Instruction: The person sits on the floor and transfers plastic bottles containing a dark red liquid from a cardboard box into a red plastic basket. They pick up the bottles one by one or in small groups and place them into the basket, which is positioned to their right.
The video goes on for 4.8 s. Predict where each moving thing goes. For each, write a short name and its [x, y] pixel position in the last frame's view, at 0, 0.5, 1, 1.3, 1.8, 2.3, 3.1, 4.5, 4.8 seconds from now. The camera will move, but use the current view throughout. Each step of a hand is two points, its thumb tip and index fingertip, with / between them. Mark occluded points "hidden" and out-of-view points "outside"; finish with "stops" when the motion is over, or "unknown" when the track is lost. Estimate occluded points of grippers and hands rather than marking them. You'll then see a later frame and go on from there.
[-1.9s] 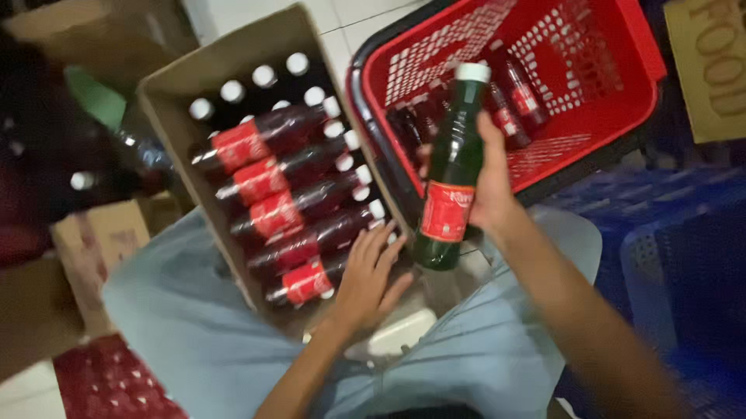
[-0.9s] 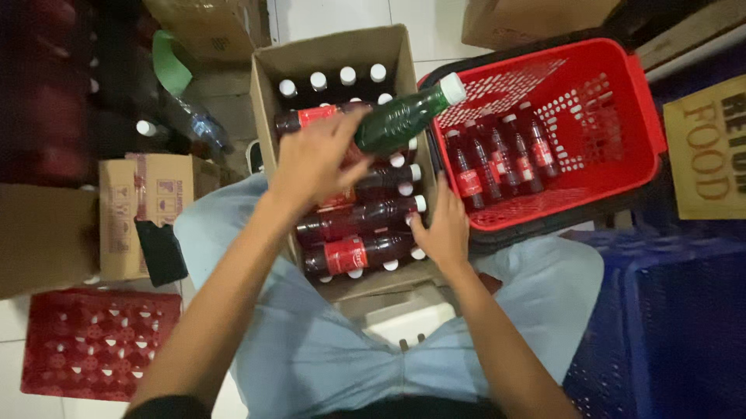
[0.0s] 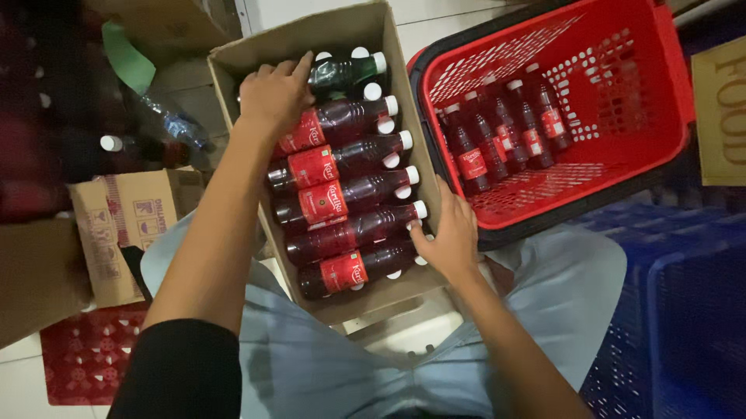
dark red syrup bottle: [467, 151] [467, 151] [467, 151] [467, 151] [466, 142] [465, 136] [495, 160] [328, 96] [317, 84]
left hand: [312, 102]/[310, 59] [440, 183]/[452, 158] [454, 198]/[453, 177] [457, 196]/[458, 175] [454, 193]/[459, 172] [454, 191]/[458, 171] [459, 200]/[455, 177] [351, 135]/[337, 79] [344, 117]/[336, 63]
right hand: [416, 230]/[440, 183] [423, 230]/[440, 187] [477, 186]/[476, 169] [485, 172]/[493, 163] [477, 159]/[490, 151] [460, 161]/[481, 155] [507, 196]/[496, 178] [417, 259]/[450, 217] [418, 250]/[448, 211]

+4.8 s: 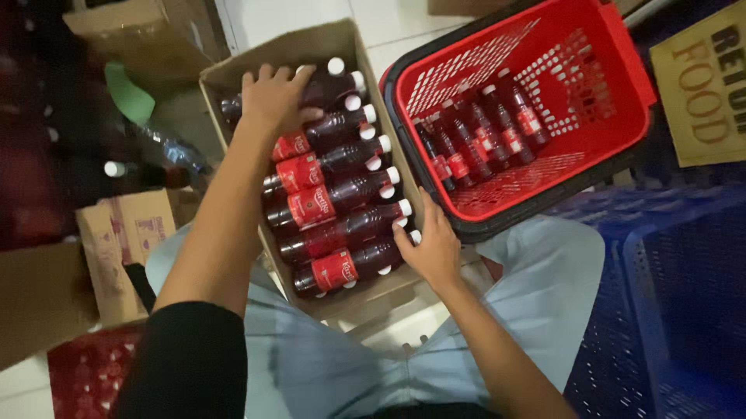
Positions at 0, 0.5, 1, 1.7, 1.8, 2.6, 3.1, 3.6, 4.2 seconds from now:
dark red syrup bottle: [297, 93] [296, 95] [294, 64] [281, 66] stops
dark red syrup bottle: [452, 154] [452, 154] [452, 154] [452, 154] [452, 154] [443, 159] [433, 159] [462, 163] [419, 210]
left hand: [323, 119]/[311, 72] [290, 134]/[272, 91] [276, 102]/[269, 52] [412, 161]/[425, 137] [440, 171]/[451, 149] [446, 176]/[453, 154] [444, 180]/[446, 160] [450, 170]/[451, 167] [435, 265]/[412, 211]
right hand: [398, 233]/[424, 195] [398, 231]/[423, 192] [400, 226]/[424, 192] [426, 207]/[423, 188] [442, 199]/[431, 190] [483, 136]/[486, 136] [440, 142]/[437, 153] [487, 198]/[465, 184] [447, 235]/[387, 238]

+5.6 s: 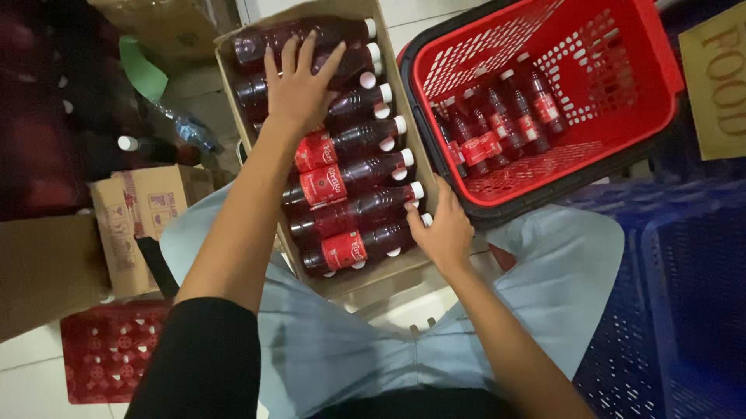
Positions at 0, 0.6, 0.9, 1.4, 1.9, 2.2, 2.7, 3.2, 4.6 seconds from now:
dark red syrup bottle: [500, 120] [500, 120] [500, 120] [501, 129] [486, 105] [489, 109] [456, 166] [377, 159] [325, 117]
left hand: [335, 100]/[344, 50] [440, 219]/[448, 175] [443, 214]/[448, 172] [436, 211]/[431, 184] [448, 209]/[441, 177] [440, 216]/[444, 175] [416, 192]/[425, 165] [394, 232]/[356, 163] [327, 155]/[334, 102]
right hand: [412, 212]/[438, 181] [486, 157]/[480, 155] [476, 147]/[506, 127] [494, 152]/[527, 126] [479, 119]/[475, 128] [473, 146]/[463, 141] [473, 278]/[422, 231] [390, 264]/[381, 223] [423, 216]/[434, 196]

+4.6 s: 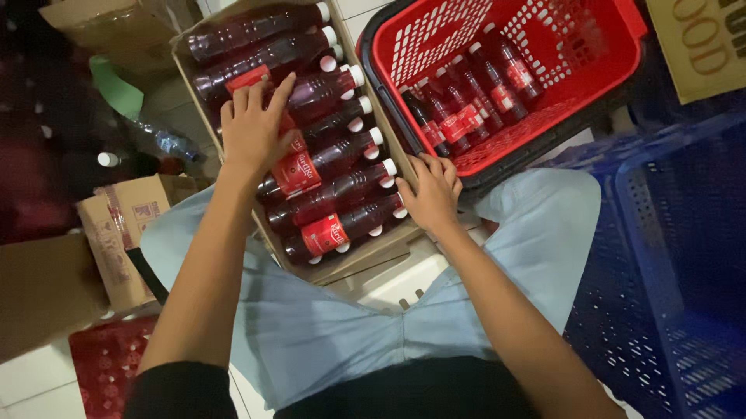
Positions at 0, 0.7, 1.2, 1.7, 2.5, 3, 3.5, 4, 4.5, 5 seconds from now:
dark red syrup bottle: [498, 85] [498, 85] [498, 85] [492, 73] [453, 123] [367, 183] [309, 144] [313, 135] [303, 144] [303, 144]
left hand: [295, 138]/[292, 81] [433, 262]/[443, 211] [448, 223]/[441, 208] [433, 223]/[440, 220] [424, 236]/[411, 200] [389, 223]/[354, 178] [323, 178]/[303, 122] [322, 168]/[309, 117] [404, 221]/[399, 176] [404, 246]/[423, 196]
right hand: [399, 187]/[409, 166] [467, 122]/[471, 109] [494, 92]/[523, 70] [484, 102]/[518, 78] [467, 174]/[452, 156] [378, 261]/[367, 207] [402, 193]/[417, 163] [401, 190]/[416, 162] [403, 190]/[414, 161] [456, 136]/[462, 123]

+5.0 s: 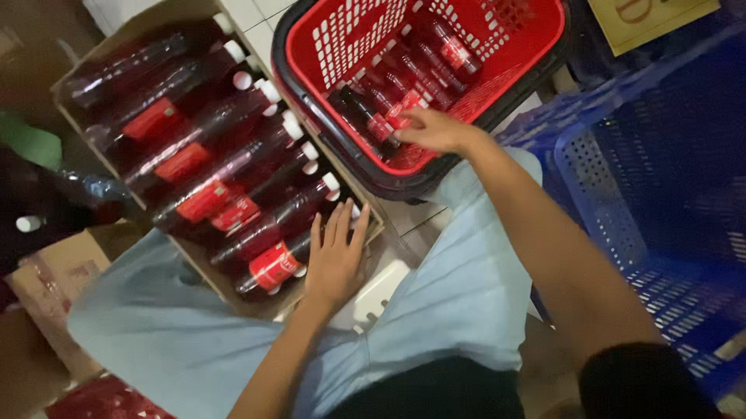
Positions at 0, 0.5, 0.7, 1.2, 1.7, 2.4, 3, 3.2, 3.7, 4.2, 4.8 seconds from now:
dark red syrup bottle: [450, 44] [453, 32] [451, 36] [448, 44] [432, 41] [353, 185] [288, 187] [275, 201] [267, 201] [259, 210] [259, 210]
left hand: [361, 264]/[369, 211] [366, 240]/[376, 211] [370, 214]/[371, 209] [362, 216]/[375, 206] [369, 252]/[380, 202] [351, 260]/[330, 214] [277, 255]/[244, 212] [269, 248]/[259, 216] [265, 247]/[248, 212] [361, 259]/[370, 225] [353, 232]/[365, 212]
right hand: [393, 140]/[400, 122] [456, 61]/[478, 44] [437, 63]/[481, 37] [449, 66]/[476, 40] [432, 42]/[436, 50] [368, 298]/[357, 240] [379, 280]/[373, 222] [389, 278]/[380, 228] [385, 271]/[375, 227] [413, 173]/[409, 144] [378, 125]/[387, 130]

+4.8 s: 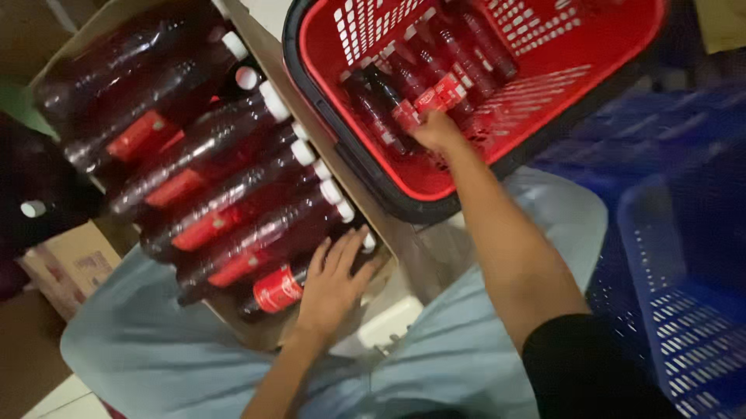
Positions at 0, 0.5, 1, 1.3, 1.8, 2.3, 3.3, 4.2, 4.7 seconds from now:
dark red syrup bottle: [375, 114] [375, 114] [362, 55] [354, 52] [383, 98] [432, 146] [358, 266] [297, 245] [295, 240]
left hand: [366, 283]/[381, 263] [365, 276]/[380, 258] [389, 311]/[399, 298] [375, 297]/[390, 282] [375, 264]/[378, 243] [385, 266]/[384, 226] [378, 326]/[342, 243] [308, 271]/[275, 234] [341, 246]/[319, 206]
right hand: [407, 133]/[416, 137] [385, 126]/[399, 115] [366, 91]/[391, 68] [361, 90]/[373, 76] [387, 113]/[397, 124] [425, 197]/[426, 187] [364, 350]/[354, 302] [430, 267]/[427, 211] [396, 110]/[414, 89]

